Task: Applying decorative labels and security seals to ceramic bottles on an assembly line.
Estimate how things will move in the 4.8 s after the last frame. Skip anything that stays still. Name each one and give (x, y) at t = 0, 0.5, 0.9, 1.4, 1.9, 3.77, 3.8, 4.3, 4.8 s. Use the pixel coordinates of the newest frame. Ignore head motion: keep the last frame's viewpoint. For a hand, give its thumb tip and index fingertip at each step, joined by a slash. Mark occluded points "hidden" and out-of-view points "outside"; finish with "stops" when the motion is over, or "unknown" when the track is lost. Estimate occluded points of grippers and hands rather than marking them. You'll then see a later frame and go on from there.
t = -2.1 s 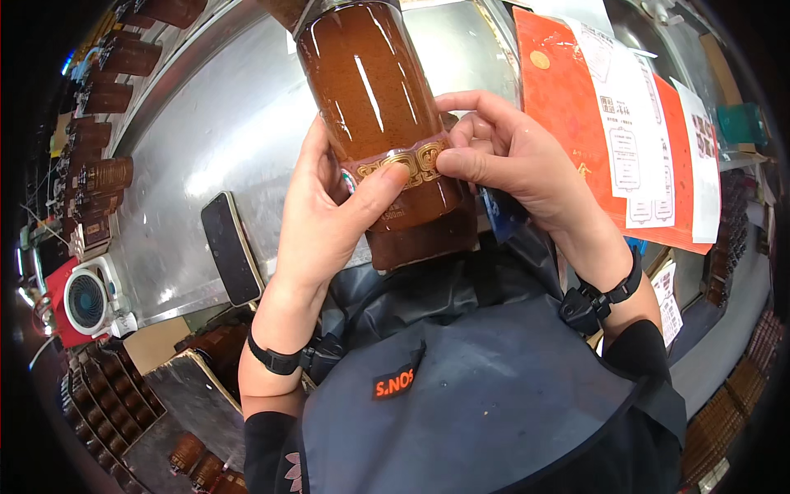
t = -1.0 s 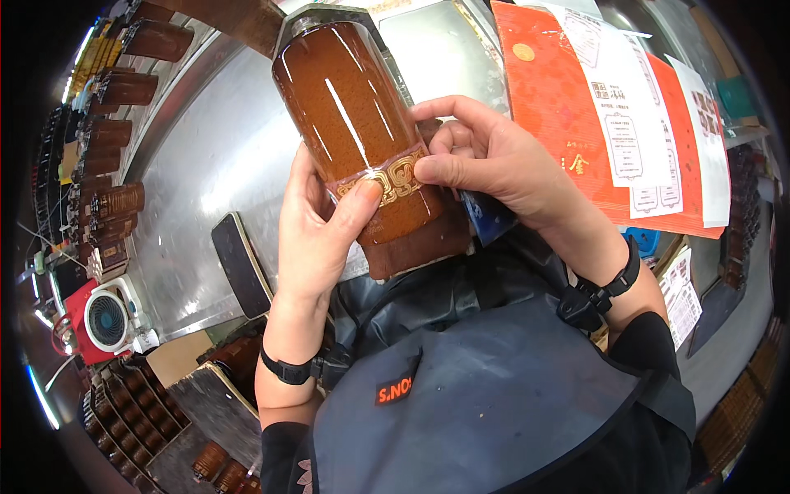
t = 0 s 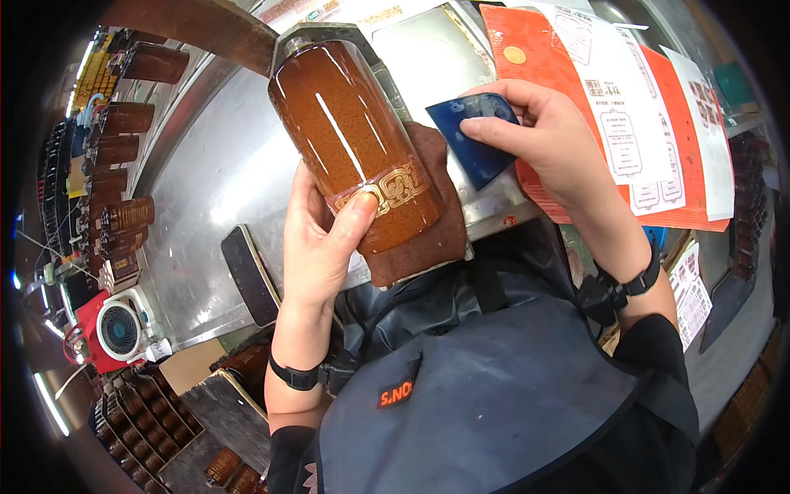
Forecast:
brown ceramic bottle: (354, 143) (352, 139) (358, 140) (355, 149) (352, 147) (345, 148) (349, 145) (372, 132) (373, 133)
blue squeegee card: (475, 138) (451, 151) (482, 161) (491, 190) (466, 216) (535, 192) (532, 196) (506, 246) (501, 252)
gold band decal with green emblem: (385, 191) (386, 190) (387, 191) (381, 190) (387, 188) (368, 192) (373, 189) (399, 177) (396, 174)
left hand: (370, 193)/(337, 142) (374, 194)/(336, 135) (405, 234)/(301, 140) (403, 230)/(310, 152) (426, 251)/(413, 205) (377, 238)/(335, 185) (364, 219)/(313, 166) (386, 223)/(353, 159) (405, 214)/(357, 143)
right hand: (465, 137)/(453, 110) (449, 146)/(436, 123) (473, 160)/(460, 112) (487, 190)/(477, 145) (461, 210)/(444, 167) (510, 131)/(495, 153) (511, 119)/(495, 150) (426, 202)/(435, 125) (419, 209)/(429, 127)

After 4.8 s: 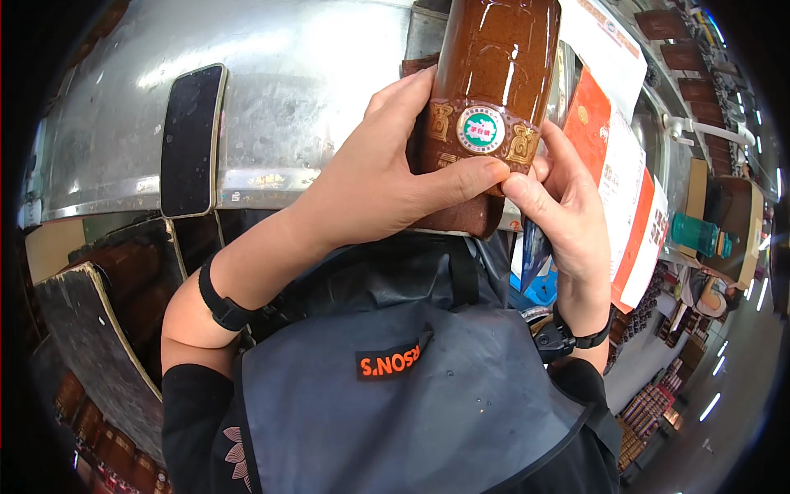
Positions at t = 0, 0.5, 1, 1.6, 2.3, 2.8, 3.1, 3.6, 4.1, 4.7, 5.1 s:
blue squeegee card: (533, 249) (537, 245) (533, 247) (541, 243) (537, 245) (540, 238) (545, 233) (534, 239) (546, 136) (557, 137) (575, 143)
gold band decal with green emblem: (481, 130) (483, 131) (485, 134) (491, 146) (488, 137) (491, 136) (496, 138) (480, 138) (482, 144) (483, 143) (479, 137)
left hand: (481, 170)/(462, 76) (474, 161)/(458, 81) (478, 196)/(451, 79) (454, 169)/(441, 81) (477, 167)/(445, 81) (470, 149)/(435, 84) (468, 126)/(438, 85) (485, 155)/(461, 84) (480, 204)/(445, 24) (460, 182)/(466, 29) (468, 179)/(434, 34)
right hand: (500, 175)/(514, 113) (510, 172)/(513, 115) (506, 176)/(512, 116) (527, 177)/(500, 121) (514, 169)/(495, 121) (526, 169)/(497, 121) (538, 157)/(500, 125) (519, 160)/(495, 123) (544, 146)/(549, 102) (555, 149)/(557, 113) (570, 143)/(574, 98)

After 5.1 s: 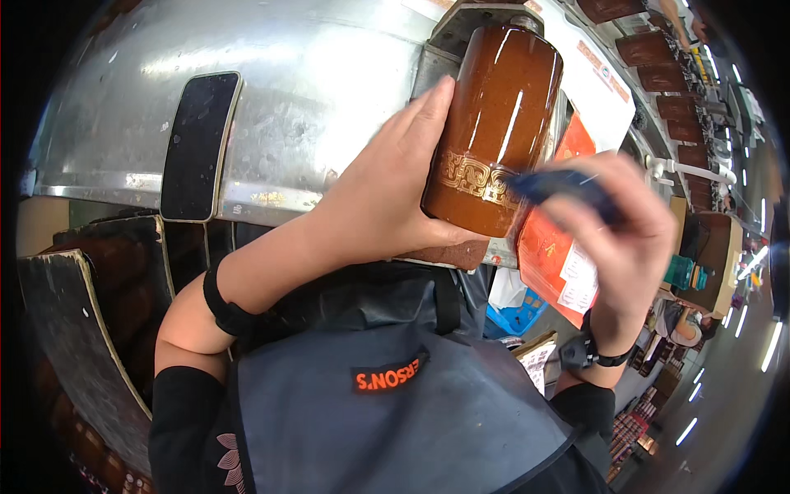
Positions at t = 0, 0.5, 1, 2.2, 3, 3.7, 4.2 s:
blue squeegee card: (562, 191) (560, 161) (592, 136) (605, 151) (547, 203) (573, 199) (515, 215)
gold band decal with green emblem: (476, 179) (485, 182) (502, 189) (495, 186) stops
left hand: (461, 216)/(449, 79) (464, 215)/(460, 84) (463, 215)/(482, 92) (474, 228)/(470, 82) (485, 180)/(451, 82) (484, 195)/(449, 79) (478, 245)/(466, 73)
right hand: (557, 192)/(566, 152) (555, 183)/(564, 151) (551, 174)/(556, 135) (603, 161)/(619, 134) (539, 219)/(550, 183) (566, 207)/(582, 171) (531, 236)/(530, 197)

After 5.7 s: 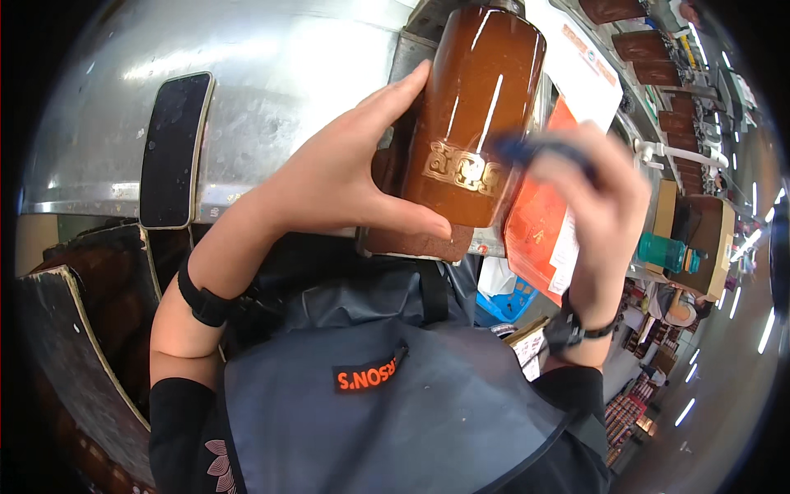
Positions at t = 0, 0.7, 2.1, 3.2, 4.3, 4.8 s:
brown ceramic bottle: (475, 114) (473, 109) (475, 112) (455, 106) (421, 104) (456, 108)
blue squeegee card: (543, 153) (545, 146) (548, 164) (499, 214) (536, 171) (487, 216)
gold band decal with green emblem: (462, 169) (460, 172) (461, 169) (431, 165) (399, 166) (437, 169)
left hand: (424, 224)/(427, 71) (447, 212)/(450, 50) (439, 211)/(432, 65) (434, 215)/(438, 77) (389, 208)/(399, 109) (420, 201)/(433, 67)
right hand: (513, 199)/(506, 171) (539, 160)/(546, 128) (533, 176)/(546, 149) (502, 219)/(513, 197) (529, 183)/(539, 162) (494, 243)/(492, 216)

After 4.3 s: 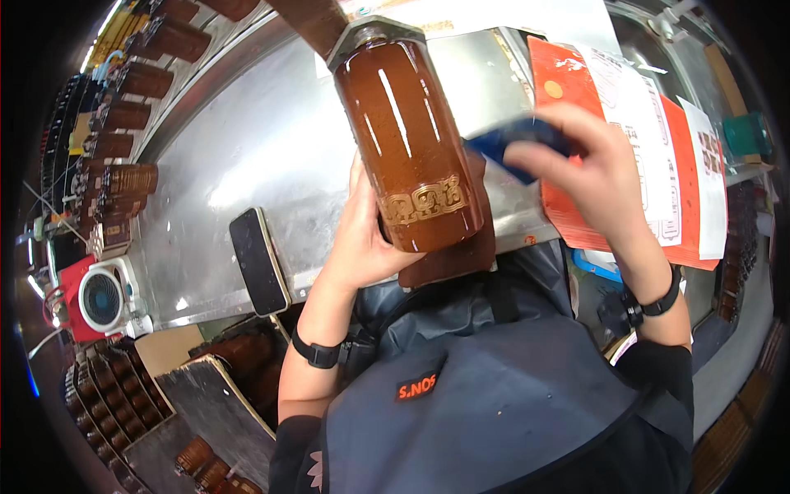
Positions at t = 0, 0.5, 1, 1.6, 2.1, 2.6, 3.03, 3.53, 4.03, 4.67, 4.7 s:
brown ceramic bottle: (409, 142) (416, 139) (418, 136) (420, 138) (417, 137) (428, 133) (425, 132) (398, 145) (404, 141) (395, 148) (394, 148)
blue squeegee card: (518, 146) (457, 229) (464, 260) (509, 101) (496, 88) (512, 127) (497, 199) (558, 102) (676, 112) (675, 151) (676, 149)
gold band decal with green emblem: (422, 201) (432, 197) (436, 197) (434, 195) (430, 194) (445, 193) (442, 193) (413, 207) (422, 206) (412, 208) (411, 208)
left hand: (431, 239)/(397, 156) (444, 226)/(367, 128) (445, 222)/(368, 126) (444, 222)/(366, 130) (435, 227)/(365, 131) (435, 234)/(387, 132) (434, 225)/(399, 133) (415, 234)/(384, 155) (441, 229)/(344, 124) (436, 230)/(334, 140) (435, 230)/(332, 140)
right hand: (518, 162)/(516, 135) (486, 247)/(450, 232) (492, 247)/(462, 232) (504, 130)/(488, 104) (491, 113)/(480, 78) (506, 144)/(495, 120) (503, 168)/(492, 145) (564, 92)/(556, 63) (650, 68)/(654, 90) (644, 136)/(650, 82) (646, 134)/(652, 83)

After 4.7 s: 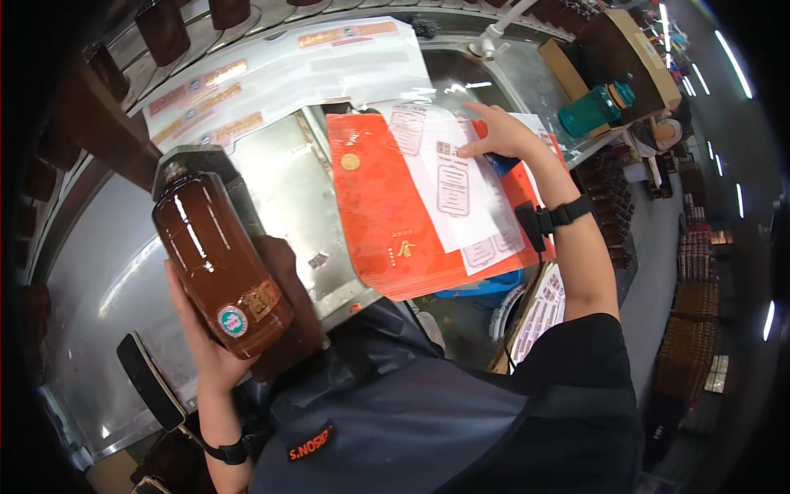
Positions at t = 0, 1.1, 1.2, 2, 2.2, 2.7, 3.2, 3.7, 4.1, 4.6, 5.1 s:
blue squeegee card: (501, 161) (556, 143) (558, 142) (443, 151) (325, 272) (273, 245) (264, 251) stops
gold band decal with green emblem: (246, 312) (232, 313) (232, 314) (262, 305) (263, 308) (260, 313) (256, 310) (258, 310) (257, 309) (260, 307) (266, 305)
gold character decal with red seal: hidden (532, 153) (535, 155) (382, 130) (273, 272) (227, 239) (219, 238) (219, 240) (219, 239) stops
left hand: (272, 324)/(169, 267) (255, 314)/(163, 267) (255, 316)/(163, 268) (287, 328)/(176, 247) (286, 324)/(169, 246) (252, 285)/(175, 218) (231, 276)/(174, 218) (234, 270)/(175, 212) (227, 262)/(176, 206) (227, 260)/(178, 206) (217, 244)/(176, 201)
right hand: (465, 159)/(469, 106) (531, 147)/(513, 116) (530, 144)/(514, 115) (397, 113)/(387, 105) (268, 226)/(254, 217) (221, 208)/(217, 198) (211, 211)/(210, 200) (206, 211)/(204, 197) stops

